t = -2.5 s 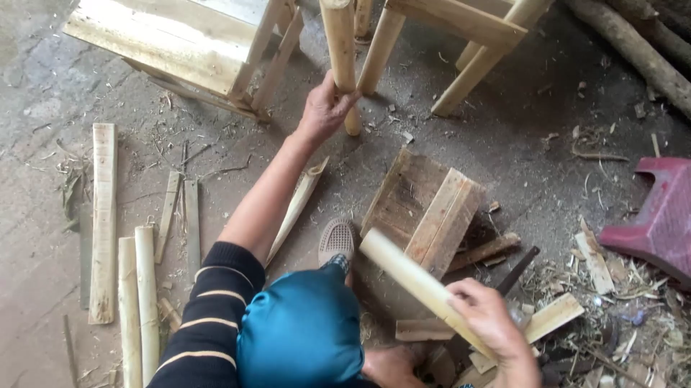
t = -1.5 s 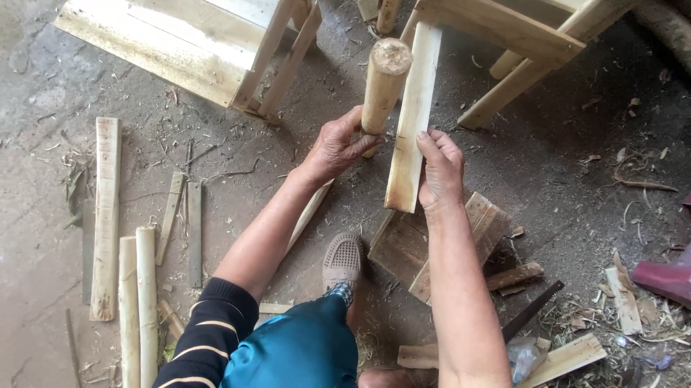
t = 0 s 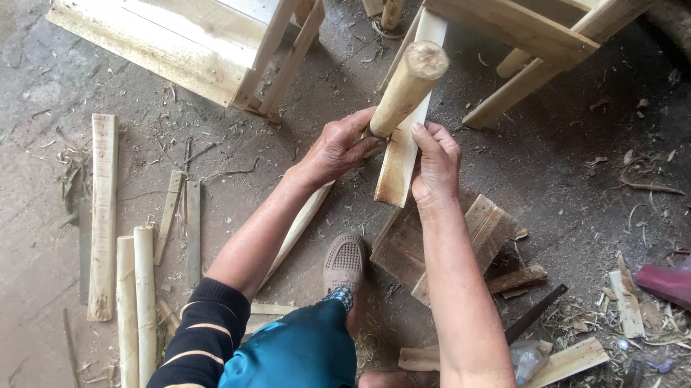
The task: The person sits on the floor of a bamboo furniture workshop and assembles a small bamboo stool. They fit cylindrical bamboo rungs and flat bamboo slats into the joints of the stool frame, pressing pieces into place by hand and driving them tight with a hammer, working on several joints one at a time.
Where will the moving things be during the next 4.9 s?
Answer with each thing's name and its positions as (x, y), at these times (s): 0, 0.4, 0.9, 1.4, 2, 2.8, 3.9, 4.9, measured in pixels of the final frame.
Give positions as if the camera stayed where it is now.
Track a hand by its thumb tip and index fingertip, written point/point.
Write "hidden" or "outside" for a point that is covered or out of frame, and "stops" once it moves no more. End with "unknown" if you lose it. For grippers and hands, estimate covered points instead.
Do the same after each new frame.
round wooden pole: (399, 100) (396, 100) (392, 102) (395, 103) (392, 102) (389, 103) (393, 103) (387, 80)
pale flat slat with a brown end: (411, 113) (412, 113) (410, 112) (413, 112) (412, 112) (410, 110) (410, 110) (433, 148)
left hand: (389, 144)/(393, 108) (387, 146)/(391, 110) (385, 144)/(389, 111) (389, 148)/(388, 110) (385, 147)/(384, 112) (384, 146)/(382, 111) (385, 145)/(383, 111) (383, 133)/(378, 106)
right hand: (416, 124)/(420, 121) (416, 125)/(419, 121) (416, 125)/(421, 120) (417, 126)/(421, 122) (416, 127)/(421, 121) (414, 124)/(419, 121) (414, 124)/(419, 119) (430, 169)/(436, 160)

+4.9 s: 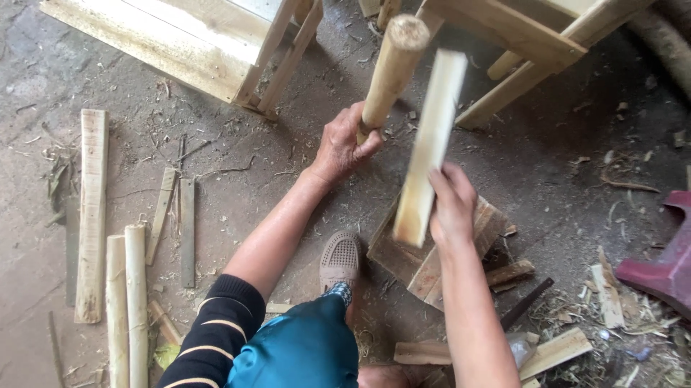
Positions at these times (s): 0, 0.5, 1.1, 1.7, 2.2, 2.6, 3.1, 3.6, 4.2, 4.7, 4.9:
round wooden pole: (387, 81) (388, 66) (388, 92) (381, 107) (388, 109) (389, 119) (389, 113) (388, 120) (383, 121) (395, 107) (391, 112)
pale flat slat with a brown end: (430, 148) (478, 304) (466, 325) (430, 147) (429, 78) (433, 79) (420, 74) (429, 64) (428, 65) (425, 67) (423, 68)
left hand: (382, 132)/(377, 107) (372, 129)/(373, 106) (374, 142)/(371, 119) (376, 144)/(369, 121) (375, 150)/(369, 131) (376, 153)/(369, 131) (380, 154)/(372, 128) (377, 158)/(369, 132) (374, 163)/(367, 137) (381, 156)/(373, 135) (381, 157)/(373, 133)
right hand: (427, 168)/(433, 159) (482, 319)/(483, 312) (465, 343)/(470, 329) (432, 165)/(439, 156) (435, 91)/(442, 87) (433, 92)/(446, 90) (424, 91)/(432, 85) (436, 75)/(444, 74) (434, 77)/(441, 76) (424, 84)/(438, 80) (421, 82)/(434, 78)

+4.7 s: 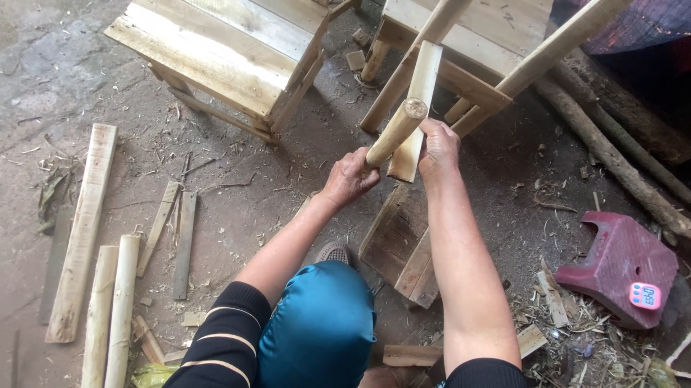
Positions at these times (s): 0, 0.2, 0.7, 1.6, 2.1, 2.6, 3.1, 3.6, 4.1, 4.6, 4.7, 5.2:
round wooden pole: (392, 136) (389, 139) (386, 139) (388, 135) (390, 137) (396, 141) (396, 137) (395, 139) (384, 154) (389, 162) stops
pale flat slat with a brown end: (417, 108) (416, 108) (417, 106) (417, 105) (417, 105) (421, 120) (416, 216) (420, 245) (417, 249) (421, 229) (432, 210) (428, 119)
left hand: (380, 172)/(372, 157) (380, 173)/(373, 155) (379, 172)/(373, 154) (381, 171)/(376, 152) (382, 172)/(375, 153) (385, 173)/(379, 156) (387, 171)/(381, 155) (393, 172)/(389, 153) (393, 171)/(389, 152) (392, 179)/(392, 159) (391, 181)/(393, 160) (388, 180)/(387, 161)
right hand: (416, 119)/(425, 117) (416, 117)/(423, 116) (422, 112)/(428, 110) (411, 118)/(418, 106) (413, 120)/(419, 109) (412, 131)/(419, 120) (411, 226)/(422, 216) (413, 258)/(420, 244) (413, 265)/(422, 249) (423, 250)/(431, 238) (433, 233)/(441, 218) (431, 139)/(439, 123)

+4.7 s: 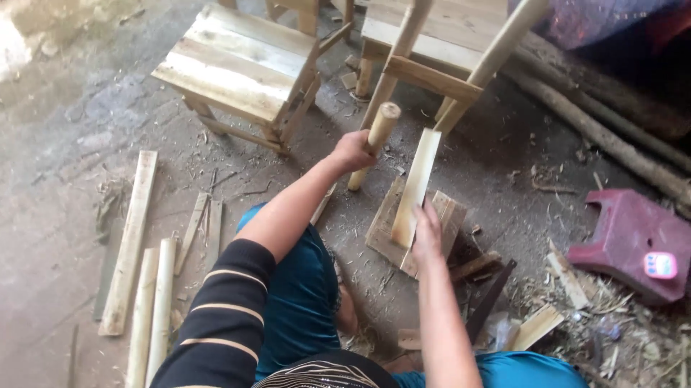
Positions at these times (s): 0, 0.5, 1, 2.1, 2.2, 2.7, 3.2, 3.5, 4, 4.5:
round wooden pole: (373, 145) (373, 141) (380, 135) (375, 141) (375, 143) (382, 143) (388, 140) (389, 140) (389, 142) (382, 143)
pale flat slat with a brown end: (416, 188) (400, 102) (394, 90) (396, 90) (396, 92) (392, 86) (382, 84) (382, 83) (382, 81) (388, 83)
left hand: (375, 162)/(376, 144) (372, 162)/(370, 145) (373, 158)/(371, 143) (368, 168)/(365, 155) (368, 168)/(365, 154) (371, 166)/(371, 136) (374, 161)/(373, 140) (374, 161)/(373, 140) (376, 161)/(376, 145) (367, 160)/(370, 154)
right hand: (418, 207)/(426, 196) (404, 118)/(411, 105) (389, 106)/(400, 95) (398, 105)/(405, 96) (398, 105)/(405, 96) (387, 107)/(395, 100) (387, 116)/(385, 114) (381, 125)/(385, 115) (378, 126)/(384, 114) (386, 129)/(390, 117)

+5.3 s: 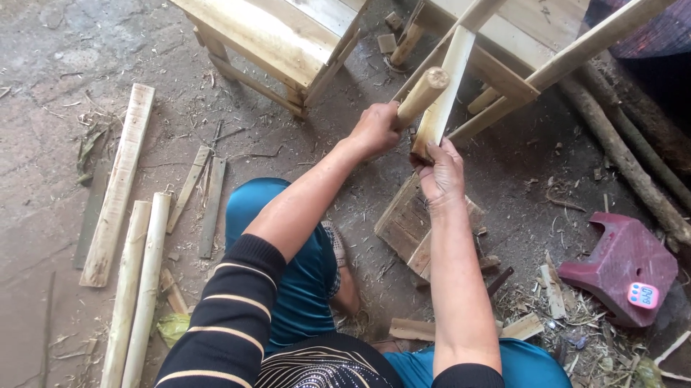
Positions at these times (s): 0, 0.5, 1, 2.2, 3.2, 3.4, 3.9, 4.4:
round wooden pole: (411, 107) (427, 108) (434, 107) (427, 115) (442, 106) (429, 118) (396, 103) (376, 118)
pale flat slat with a brown end: (443, 95) (443, 96) (441, 95) (441, 98) (449, 194) (439, 220) (446, 218) (446, 220)
left hand: (396, 134)/(400, 124) (408, 132)/(407, 120) (411, 132)/(409, 119) (408, 132)/(410, 124) (418, 129)/(415, 119) (411, 142)/(417, 126) (389, 127)/(392, 113) (377, 124)/(378, 116)
right hand: (429, 141)/(435, 129) (425, 146)/(432, 134) (426, 141)/(433, 131) (431, 131)/(436, 130) (438, 217)/(443, 214) (424, 247)/(428, 242) (419, 256)/(436, 249) outside

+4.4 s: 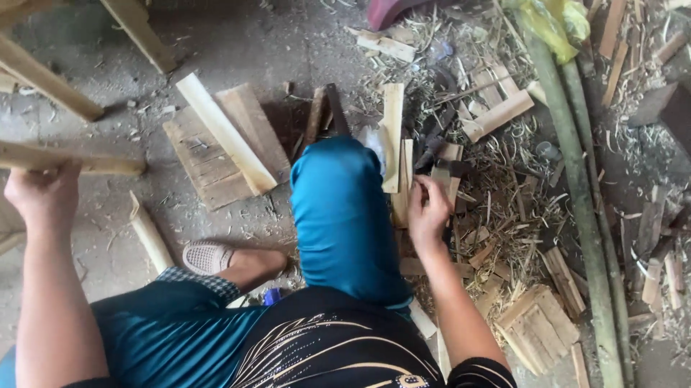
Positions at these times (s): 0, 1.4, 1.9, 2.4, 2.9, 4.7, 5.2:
round wooden pole: (59, 161) (48, 165) (46, 165) (50, 167) (45, 167) (66, 143) (62, 164)
short tan flat slat: (402, 183) (400, 186) (404, 178) (401, 166) (401, 169) hidden hidden
left hand: (71, 161)/(56, 158) (69, 169)/(51, 165) (68, 170)/(51, 163) (76, 170)/(61, 165) (76, 169)/(59, 165) (99, 160)/(77, 152) (90, 174)/(73, 166)
right hand: (415, 186)/(416, 175) (412, 207)/(409, 212) (406, 207)/(416, 198) (373, 193)/(401, 189) (401, 186)/(405, 180) unknown

